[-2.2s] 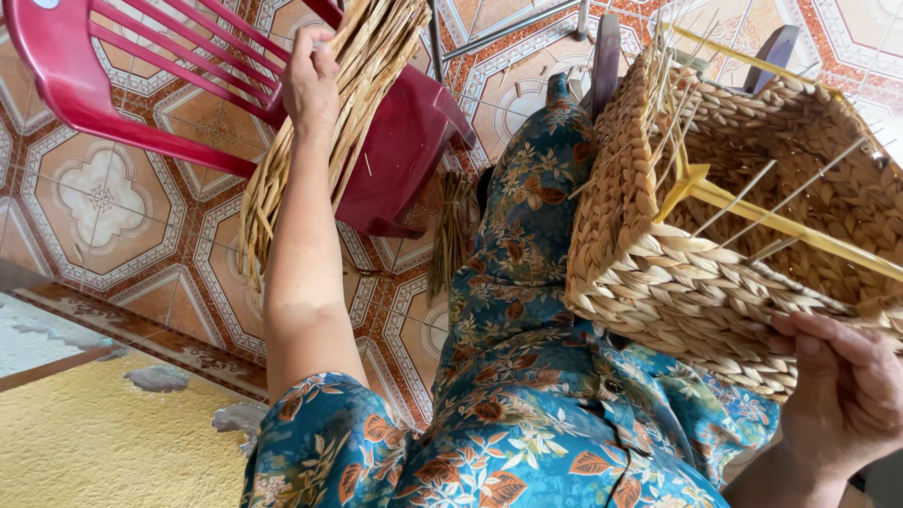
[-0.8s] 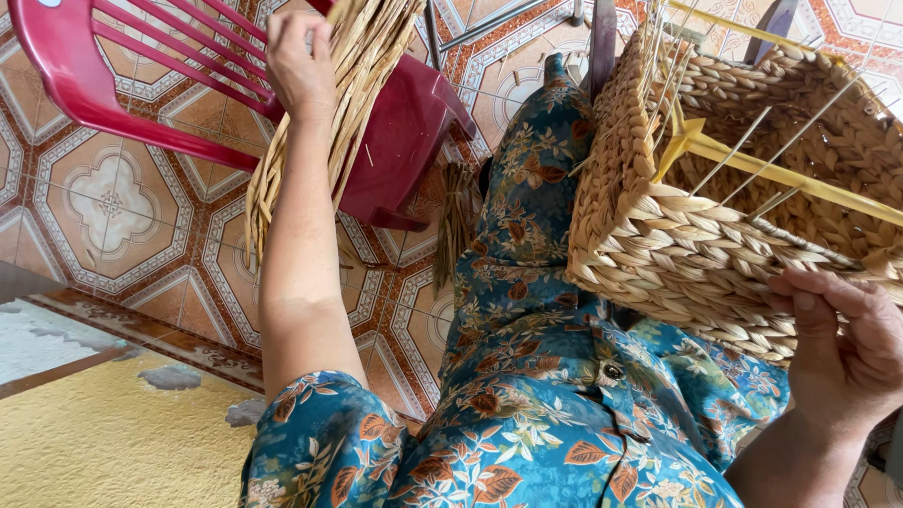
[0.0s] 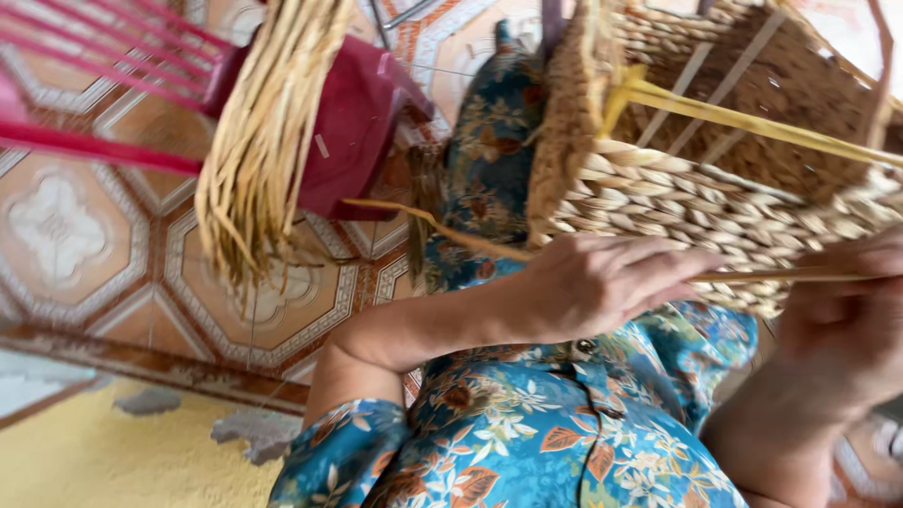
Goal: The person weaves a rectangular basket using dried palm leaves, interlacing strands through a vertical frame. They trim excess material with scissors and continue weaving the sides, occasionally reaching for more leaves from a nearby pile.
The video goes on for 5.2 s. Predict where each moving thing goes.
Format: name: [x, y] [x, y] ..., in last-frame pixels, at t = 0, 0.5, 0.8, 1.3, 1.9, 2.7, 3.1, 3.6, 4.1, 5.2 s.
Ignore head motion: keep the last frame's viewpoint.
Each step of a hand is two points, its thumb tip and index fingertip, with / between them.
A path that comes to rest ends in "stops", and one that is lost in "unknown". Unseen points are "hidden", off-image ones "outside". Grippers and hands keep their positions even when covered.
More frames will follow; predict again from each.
rectangular woven basket: [713, 155] [839, 182] [833, 186] [838, 183] [838, 180] [864, 180] [832, 185] [839, 180] [825, 176] [814, 167]
dried palm leaf strand: [522, 255] [767, 240] outside [886, 177] [699, 170] [649, 297] [624, 254] [646, 231] [572, 140] [476, 223]
left hand: [690, 306]/[709, 261] [675, 232]/[700, 204] [713, 191]/[747, 143] [735, 177]/[720, 169] [579, 197]/[569, 176] [665, 205]/[686, 202] [649, 190]/[679, 169] [686, 225]/[696, 210] [528, 140]/[522, 133] [683, 187]/[691, 169]
right hand: [862, 298]/[855, 242] outside outside [830, 187]/[869, 201] [770, 191]/[785, 180] [760, 208]/[770, 169] [699, 180]/[713, 167] [714, 165]/[724, 156] [709, 152]/[731, 159] [710, 147]/[721, 143]

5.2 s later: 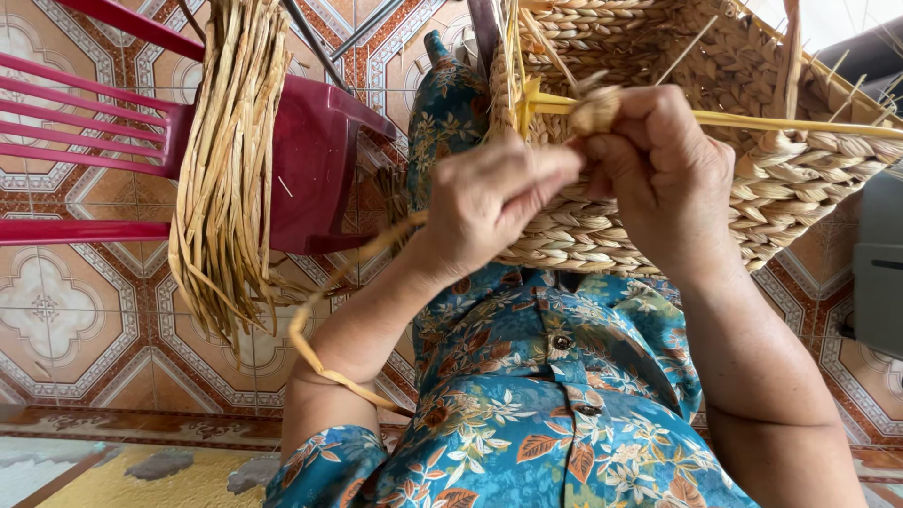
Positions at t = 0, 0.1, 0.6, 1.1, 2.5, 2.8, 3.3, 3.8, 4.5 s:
rectangular woven basket: [684, 134] [680, 131] [616, 139] [621, 138] [686, 129] [685, 124] stops
dried palm leaf strand: [346, 268] [349, 295] [301, 287] [364, 193] [364, 193] [364, 193] [364, 193] [364, 193] [488, 132]
dried palm leaf strand: hidden hidden hidden hidden [373, 185] [370, 156] [377, 165] [370, 150] [472, 172]
left hand: [579, 173]/[580, 156] [570, 185]/[574, 162] [503, 159]/[502, 141] [243, 94]/[242, 95] [566, 223]/[576, 166] [551, 163]/[560, 132] [553, 162]/[558, 124] [552, 201]/[540, 155] [485, 148]/[469, 122]
right hand: [594, 130]/[601, 125] [574, 124]/[580, 123] [570, 131]/[584, 142] [715, 184]/[705, 183] [590, 206]/[592, 189] [600, 142]/[608, 126] [595, 177]/[614, 175] [597, 111]/[608, 122] [535, 156]/[545, 127]

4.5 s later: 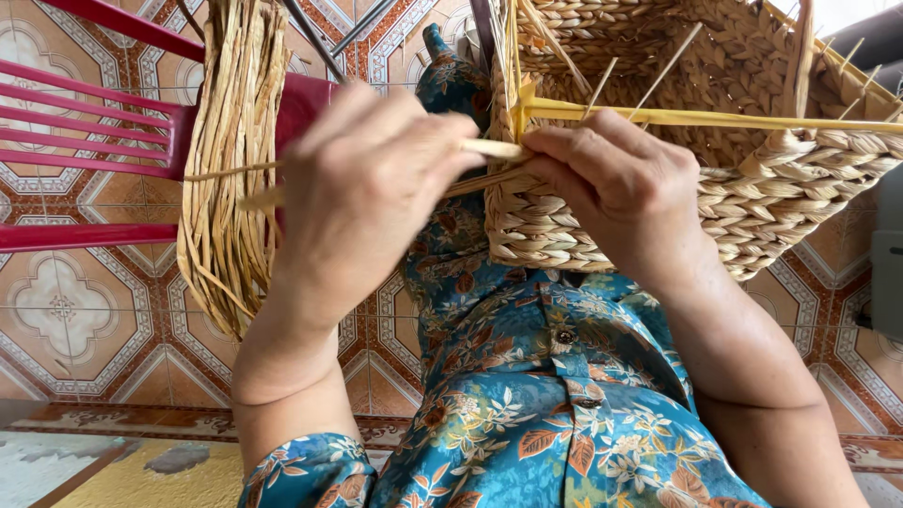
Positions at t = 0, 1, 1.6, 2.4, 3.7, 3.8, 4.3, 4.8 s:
dried palm leaf strand: [480, 147] [441, 106] [669, 214] [556, 234] [412, 133] [406, 141] [475, 140] [548, 138]
dried palm leaf strand: [466, 185] [465, 231] [465, 231] [465, 231] [465, 231] [505, 177] hidden hidden
left hand: [478, 161]/[460, 136] [518, 143]/[533, 125] [458, 142]/[476, 119] [386, 85]/[406, 87] [514, 228]/[477, 159] [531, 205]/[506, 127] [496, 157]/[491, 135] [503, 125]/[503, 106]
right hand: [531, 165]/[540, 137] [569, 189]/[546, 127] [705, 190]/[691, 184] [814, 179]/[798, 187] [537, 125]/[541, 130] [540, 127]/[544, 130] [543, 133]/[550, 136] [504, 140]/[522, 138]

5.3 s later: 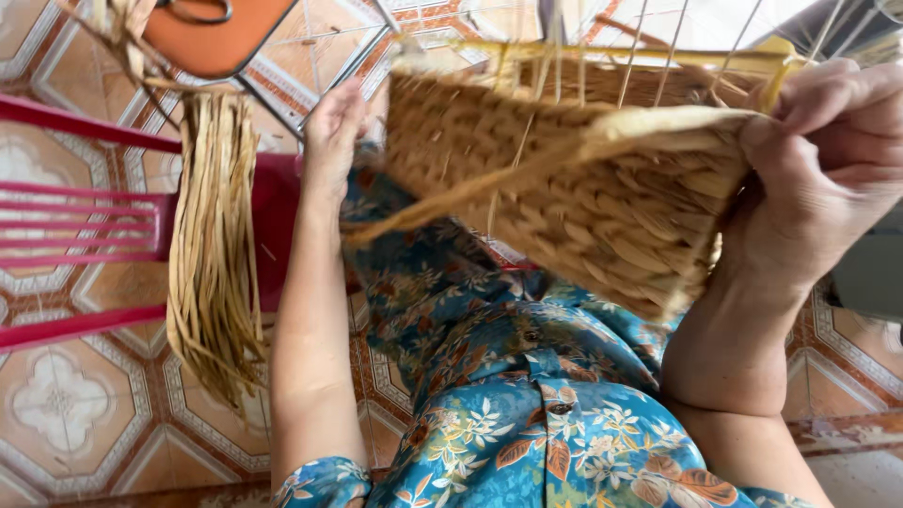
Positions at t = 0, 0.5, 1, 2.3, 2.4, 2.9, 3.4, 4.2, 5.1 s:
rectangular woven basket: [564, 162] [518, 158] [509, 148] [494, 149] [495, 146] [490, 149] [493, 145] [495, 142] [492, 149]
dried palm leaf strand: [550, 158] [559, 255] [576, 193] [488, 129] [462, 146] [391, 227] [394, 222] [394, 231] [341, 243]
dried palm leaf strand: hidden [590, 246] [596, 181] [567, 194] [559, 207] [574, 208] [508, 232] [538, 140] [419, 144]
left hand: [359, 96]/[358, 76] [352, 172]/[339, 147] [564, 202]/[553, 146] [638, 79]/[635, 77] [648, 102]/[644, 101] [532, 149]/[514, 139] [585, 138]/[578, 144] [631, 106]/[631, 101] [559, 151]/[560, 122]
right hand: [756, 106]/[791, 108] [719, 121]/[718, 106] [671, 109]/[675, 91] [641, 80]/[638, 72] [636, 82]/[633, 72] [637, 87]/[644, 89] [674, 71]/[662, 67] [619, 90]/[620, 81] [645, 72]/[635, 64]

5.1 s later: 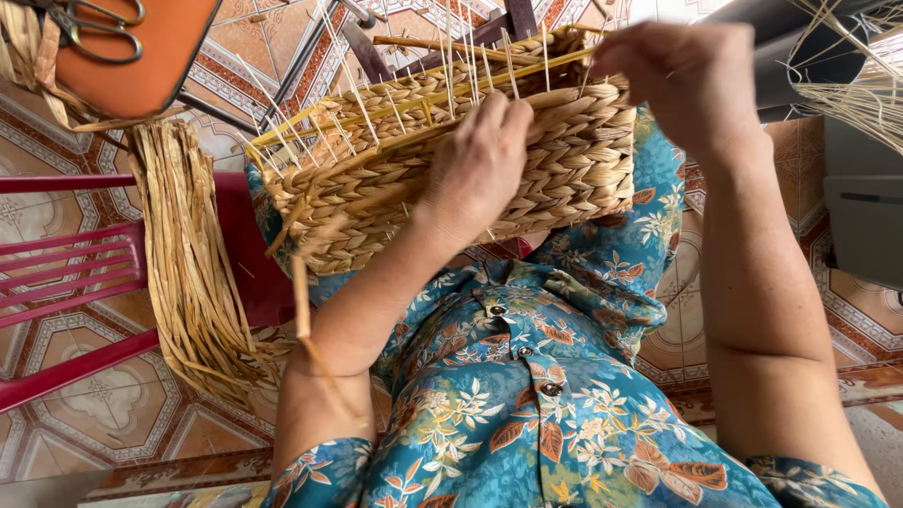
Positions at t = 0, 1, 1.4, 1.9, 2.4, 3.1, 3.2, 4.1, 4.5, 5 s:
dried palm leaf strand: [301, 282] [691, 243] [539, 40] [504, 37] [431, 69] [356, 215] [352, 206] [363, 243] [508, 140] [486, 158]
dried palm leaf strand: [374, 155] [369, 190] [381, 176] [370, 221] [357, 231] [344, 189] [348, 175] [405, 46] [342, 135] [456, 129]
left hand: [524, 147]/[521, 116] [561, 129]/[570, 100] [539, 93]/[529, 77] [565, 120]/[557, 111] [530, 126]/[526, 119] [503, 201]/[479, 125] [515, 177]/[507, 114] [527, 124]/[523, 105] [487, 177]/[475, 171] [441, 199]/[415, 159]
right hand: [606, 55]/[595, 47] [557, 90]/[555, 85] [559, 81]/[558, 73] [561, 85]/[560, 78] [553, 93]/[563, 82] [590, 40]/[587, 35] [576, 61]/[568, 52] [533, 88]/[533, 88] [529, 95]/[540, 86] [535, 80]/[542, 67]

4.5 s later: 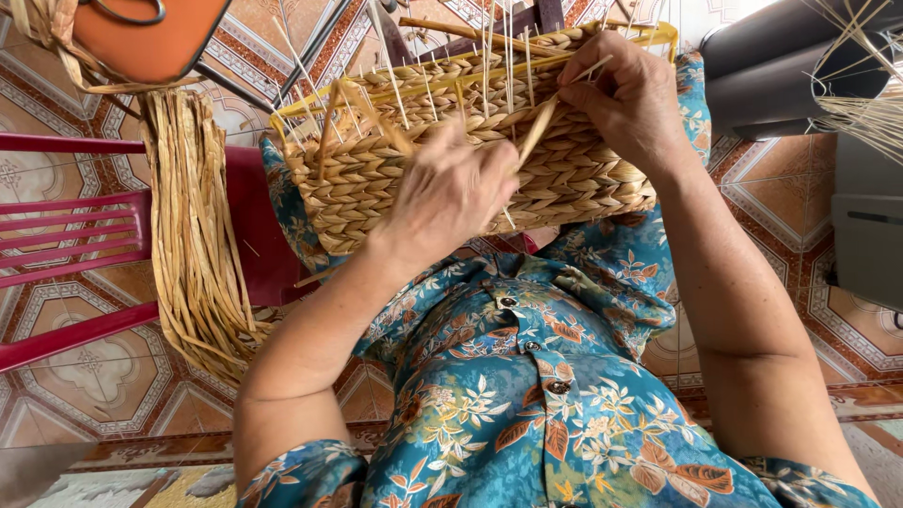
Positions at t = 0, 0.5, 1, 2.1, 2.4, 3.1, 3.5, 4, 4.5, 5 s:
dried palm leaf strand: [536, 130] [512, 146] hidden [491, 147] [356, 221] [427, 33] [442, 48] [455, 30] [376, 89] [395, 137]
dried palm leaf strand: [367, 110] [484, 114] [506, 93] [489, 123] [333, 227] [320, 155] [301, 170] [313, 222] [480, 160] [448, 195]
left hand: [509, 166]/[498, 159] [463, 186]/[441, 141] [500, 97]/[482, 87] [474, 146]/[454, 138] [490, 130]/[505, 102] [507, 98]/[499, 115] [506, 96]/[497, 115] [522, 94]/[517, 92] [472, 110]/[450, 70] [394, 156]/[346, 102]
right hand: [560, 86]/[572, 76] [568, 70]/[577, 57] [540, 101]/[538, 83] [538, 75]/[547, 68] [564, 60]/[564, 59] [539, 87]/[539, 69] [539, 86]/[552, 77] [541, 75]/[542, 71] [518, 88]/[512, 91] [520, 83]/[530, 69]

